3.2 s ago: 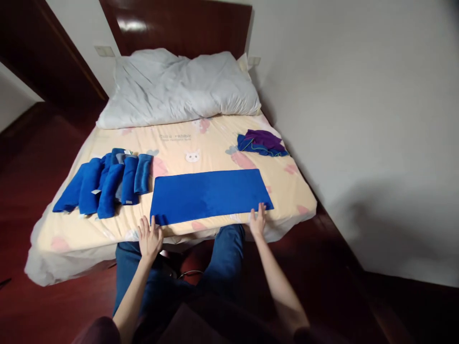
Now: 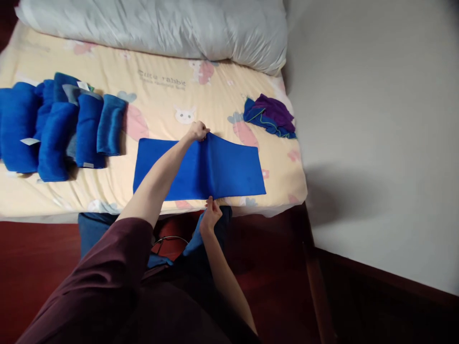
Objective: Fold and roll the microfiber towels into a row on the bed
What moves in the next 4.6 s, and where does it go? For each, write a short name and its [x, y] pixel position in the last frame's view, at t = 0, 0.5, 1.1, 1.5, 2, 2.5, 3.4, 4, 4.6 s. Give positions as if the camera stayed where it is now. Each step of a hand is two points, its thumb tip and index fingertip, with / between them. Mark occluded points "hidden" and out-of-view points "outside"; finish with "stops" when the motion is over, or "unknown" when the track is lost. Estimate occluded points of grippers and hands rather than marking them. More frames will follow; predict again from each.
blue microfiber towel: [204, 168] [230, 144] [51, 106] [70, 235] outside [145, 220] [169, 170] [167, 176] [167, 176]
left hand: [210, 132]/[208, 137] [190, 13]/[178, 40] unknown
right hand: [212, 196]/[207, 203] [312, 158]/[302, 161] unknown

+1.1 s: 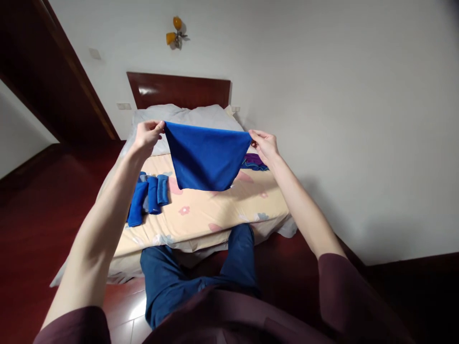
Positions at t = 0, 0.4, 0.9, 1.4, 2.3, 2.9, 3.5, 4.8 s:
blue microfiber towel: [207, 156] [209, 174] [215, 207] [209, 199] [203, 202] [202, 206] stops
left hand: [166, 121]/[164, 128] [172, 137]/[169, 143] [172, 200]/[168, 209] [180, 173]/[174, 180] [183, 226]/[181, 229] [182, 231]/[180, 232] [184, 228]/[181, 234] [182, 190]/[181, 190]
right hand: [247, 130]/[248, 133] [251, 153]/[254, 152] [261, 201]/[263, 197] [235, 173]/[239, 170] [224, 218]/[227, 215] [226, 220]/[227, 218] [226, 218]/[227, 217] [214, 184]/[214, 185]

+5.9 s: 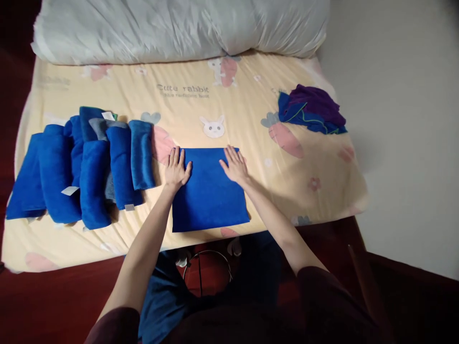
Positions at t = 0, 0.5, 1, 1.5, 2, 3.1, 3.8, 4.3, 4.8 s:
blue microfiber towel: [209, 189] [209, 189] [209, 189] [206, 188] [205, 180] [205, 180] [206, 190] [205, 188] [206, 194]
left hand: [192, 164]/[185, 150] [192, 204]/[188, 188] [172, 233]/[170, 224] [168, 237]/[171, 227] [195, 216]/[194, 201] [177, 233]/[186, 220] [169, 248]/[179, 236] [170, 241]/[175, 231] [169, 241]/[169, 241]
right hand: [220, 162]/[223, 150] [221, 192]/[221, 177] [246, 221]/[246, 213] [246, 218]/[246, 209] [208, 215]/[209, 199] [240, 223]/[230, 210] [247, 235]/[236, 225] [244, 228]/[238, 221] [247, 227]/[246, 227]

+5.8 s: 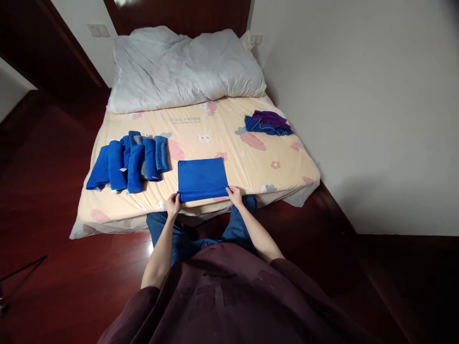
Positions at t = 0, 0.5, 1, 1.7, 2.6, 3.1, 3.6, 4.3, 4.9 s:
left hand: [178, 194]/[179, 195] [180, 194]/[180, 195] [180, 195]/[178, 194] [183, 201]/[188, 192] [179, 205]/[183, 197] [181, 198]/[180, 197] [181, 198]/[180, 197] [180, 197]/[179, 197] [183, 203]/[183, 194]
right hand: [226, 187]/[226, 189] [226, 187]/[226, 189] [227, 189]/[228, 186] [222, 197]/[219, 189] [231, 198]/[226, 192] [229, 191]/[233, 196] [228, 188]/[229, 193] [228, 187]/[229, 189] [230, 192]/[227, 187]

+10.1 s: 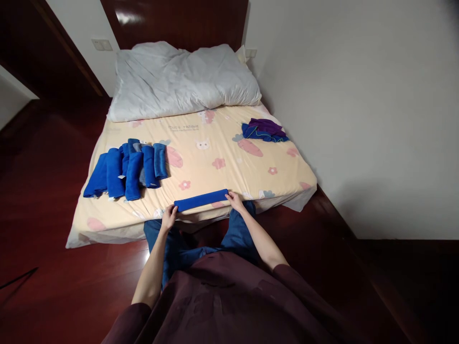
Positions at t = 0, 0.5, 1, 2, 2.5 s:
right hand: [225, 194]/[227, 198] [225, 194]/[225, 197] [224, 194]/[225, 192] [222, 198]/[217, 191] [221, 200]/[217, 194]

